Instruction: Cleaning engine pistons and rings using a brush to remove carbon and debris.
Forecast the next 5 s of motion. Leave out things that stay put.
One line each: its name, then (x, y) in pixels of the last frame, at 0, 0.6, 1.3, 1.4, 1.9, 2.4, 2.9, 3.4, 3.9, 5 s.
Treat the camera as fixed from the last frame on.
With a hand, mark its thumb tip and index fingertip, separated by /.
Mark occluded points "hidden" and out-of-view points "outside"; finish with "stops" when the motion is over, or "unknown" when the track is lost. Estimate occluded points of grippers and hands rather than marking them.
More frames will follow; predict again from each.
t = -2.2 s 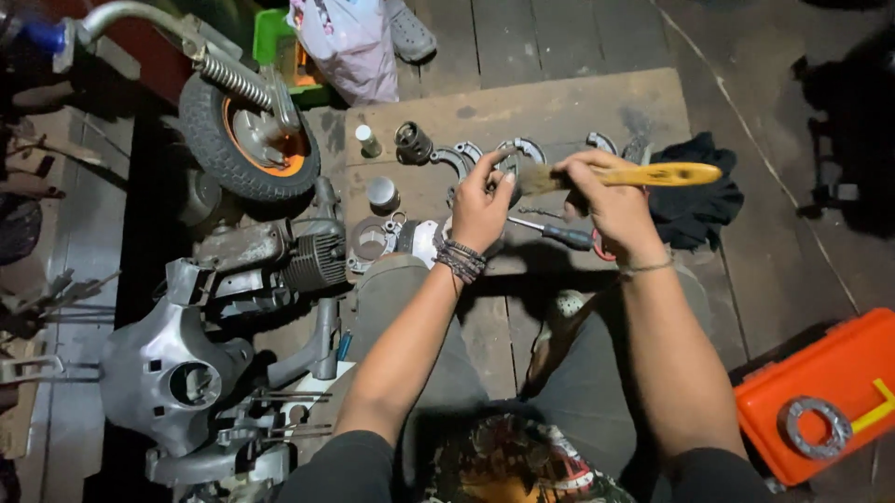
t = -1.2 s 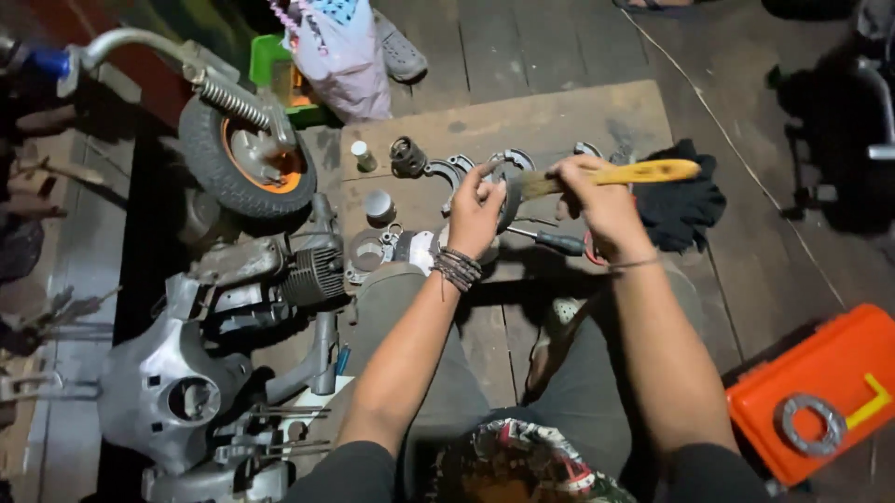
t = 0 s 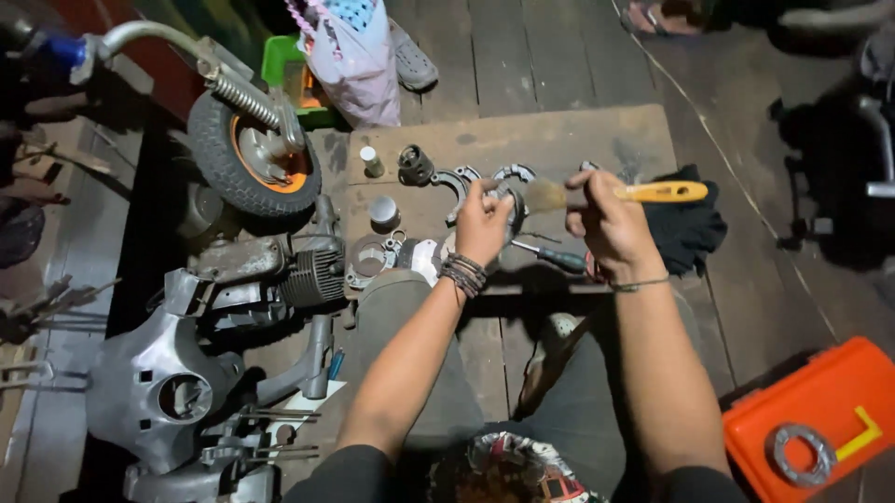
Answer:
yellow-handled paintbrush: (618, 194) (604, 196) (614, 196) (606, 204) (617, 196) (612, 200) (582, 210) (557, 222) (563, 216) (617, 209)
curved metal brake shoe: (513, 211) (507, 216) (512, 217) (503, 218) (513, 215) (510, 215) (505, 214) (518, 207) (524, 191) (510, 205)
left hand: (504, 198)/(494, 187) (501, 197)/(494, 186) (500, 203)/(493, 189) (501, 202)/(494, 188) (504, 204)/(497, 189) (499, 198)/(495, 186) (490, 192)/(483, 182) (505, 194)/(493, 181) (517, 203)/(499, 167) (499, 199)/(479, 183)
right hand: (598, 169)/(578, 182) (572, 180)/(557, 188) (575, 181)/(564, 184) (571, 189)/(561, 193) (592, 174)/(573, 184) (573, 187)/(566, 187) (536, 205)/(539, 205) (528, 231)/(532, 222) (529, 225)/(525, 221) (566, 196)/(569, 182)

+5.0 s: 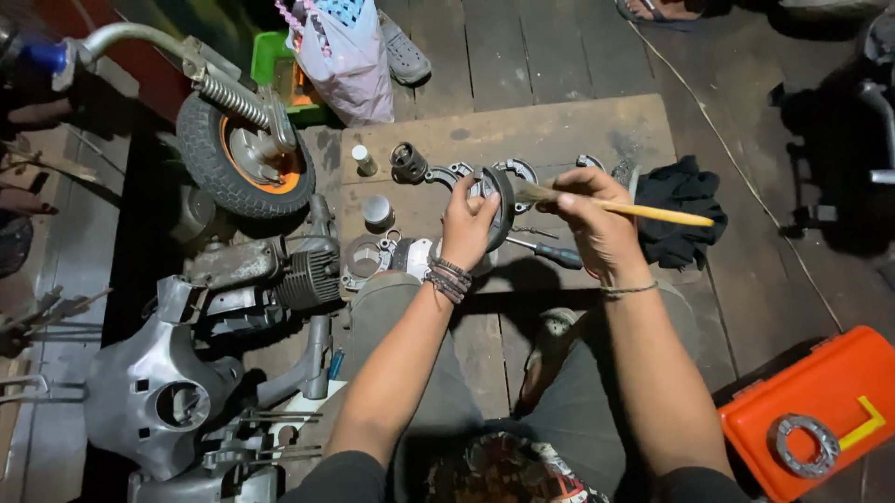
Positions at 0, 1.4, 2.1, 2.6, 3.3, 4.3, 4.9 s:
yellow-handled paintbrush: (613, 207) (620, 189) (621, 195) (633, 196) (629, 196) (607, 206) (651, 180)
curved metal brake shoe: (503, 204) (519, 207) (523, 212) (526, 206) (529, 211) (524, 234) (526, 211)
left hand: (493, 198)/(472, 182) (508, 206)/(486, 178) (512, 210)/(494, 182) (516, 208)/(498, 178) (521, 214)/(502, 184) (516, 233)/(497, 200) (514, 209)/(499, 172)
right hand: (560, 195)/(563, 180) (566, 188)/(563, 187) (563, 193)/(564, 190) (581, 189)/(581, 188) (576, 189)/(576, 186) (549, 212)/(552, 205) (585, 174)/(582, 168)

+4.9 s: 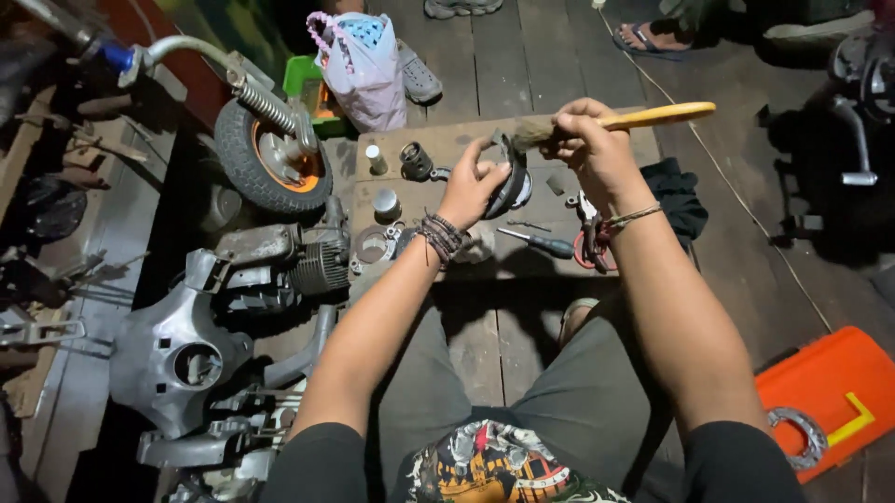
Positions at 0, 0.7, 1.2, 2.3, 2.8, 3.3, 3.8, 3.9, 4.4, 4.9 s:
yellow-handled paintbrush: (613, 123) (608, 124) (594, 131) (607, 128) (588, 133) (597, 129) (604, 127) (597, 128) (593, 125) (610, 118)
curved metal brake shoe: (515, 175) (521, 160) (514, 157) (508, 156) (506, 161) (514, 155) stops
left hand: (504, 169)/(492, 142) (513, 159)/(501, 135) (506, 152)/(493, 132) (495, 140)/(481, 137) (497, 143)/(482, 142) stops
right hand: (559, 117)/(558, 117) (562, 119)/(564, 120) (550, 128)/(551, 130) (565, 120)/(566, 123) (537, 131)/(539, 131) (556, 129)/(556, 128) (558, 125)/(558, 127) (549, 125)/(551, 127) (552, 120)/(553, 127) (567, 104)/(567, 111)

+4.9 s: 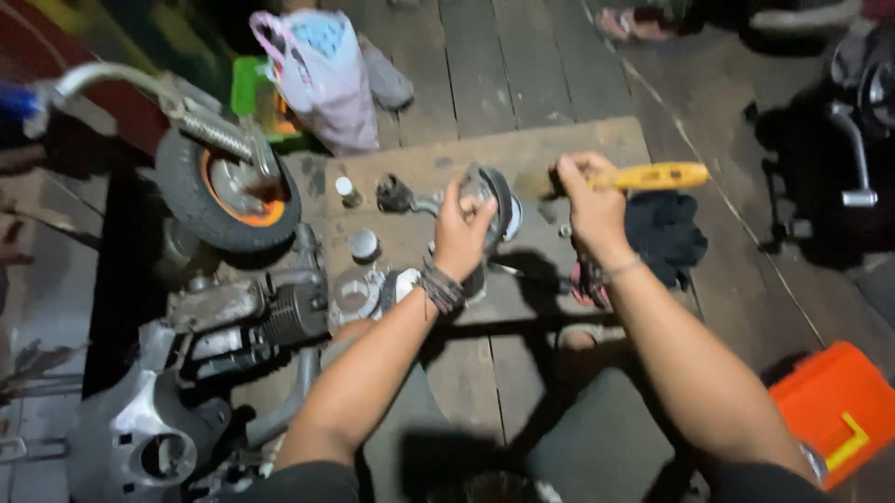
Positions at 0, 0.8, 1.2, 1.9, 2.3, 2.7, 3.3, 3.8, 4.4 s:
left hand: (490, 200)/(462, 178) (495, 210)/(474, 184) (495, 214)/(475, 185) (498, 212)/(478, 182) (504, 218)/(483, 185) (498, 215)/(477, 182) (498, 211)/(477, 181) (498, 210)/(475, 179) (504, 214)/(485, 185)
right hand: (563, 163)/(563, 168) (562, 161)/(558, 172) (545, 168)/(544, 181) (524, 192)/(529, 184) (540, 181)/(535, 184) (534, 185)/(534, 183) (534, 185)/(533, 184) (546, 171)/(545, 169) (535, 180)/(539, 179)

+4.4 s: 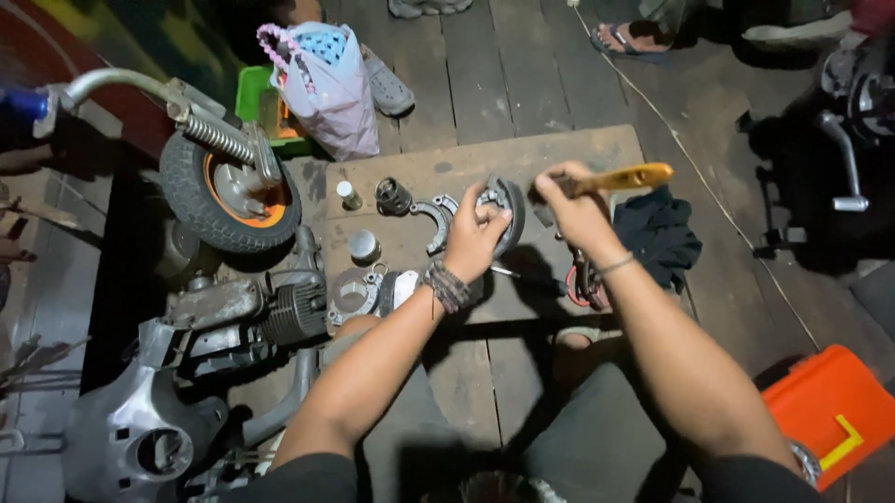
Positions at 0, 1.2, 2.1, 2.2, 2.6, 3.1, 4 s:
yellow-handled paintbrush: (598, 183) (603, 229) (597, 212) (596, 214) (593, 218) (580, 219) (593, 223)
curved metal brake shoe: (513, 212) (512, 239) (497, 215) (495, 218) (493, 221) (497, 224) (504, 221)
left hand: (505, 213)/(486, 185) (508, 238)/(488, 211) (486, 206)/(464, 191) (487, 209)/(463, 198) (484, 213)/(458, 201) (488, 217)/(467, 199) (497, 220)/(471, 203)
right hand: (536, 179)/(539, 178) (536, 223)/(539, 223) (545, 193)/(543, 195) (541, 196)/(538, 193) (532, 203)/(532, 197) (525, 210)/(523, 206) (536, 201)/(532, 197)

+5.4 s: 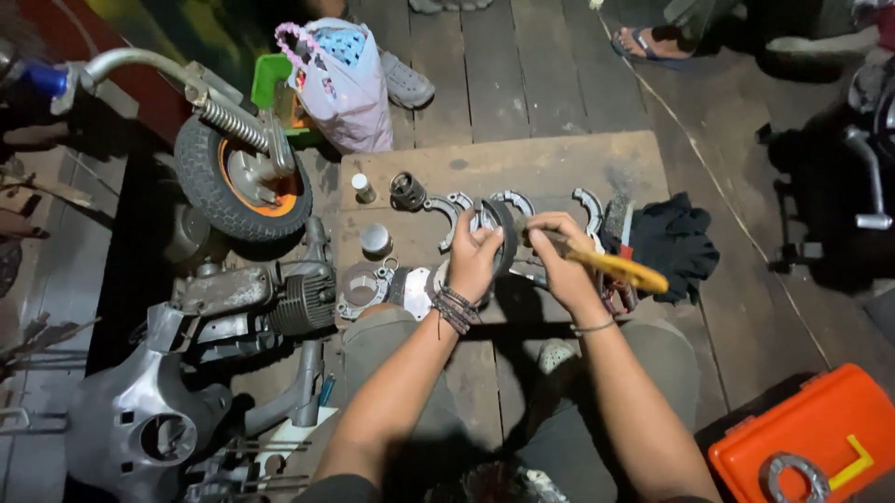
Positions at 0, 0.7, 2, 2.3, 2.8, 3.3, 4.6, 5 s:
yellow-handled paintbrush: (586, 257) (595, 239) (599, 242) (602, 242) (594, 237) (603, 241) stops
right hand: (531, 229)/(528, 226) (548, 223)/(545, 220) (543, 227)/(541, 224) (538, 229)/(534, 224) (544, 222)/(541, 220) stops

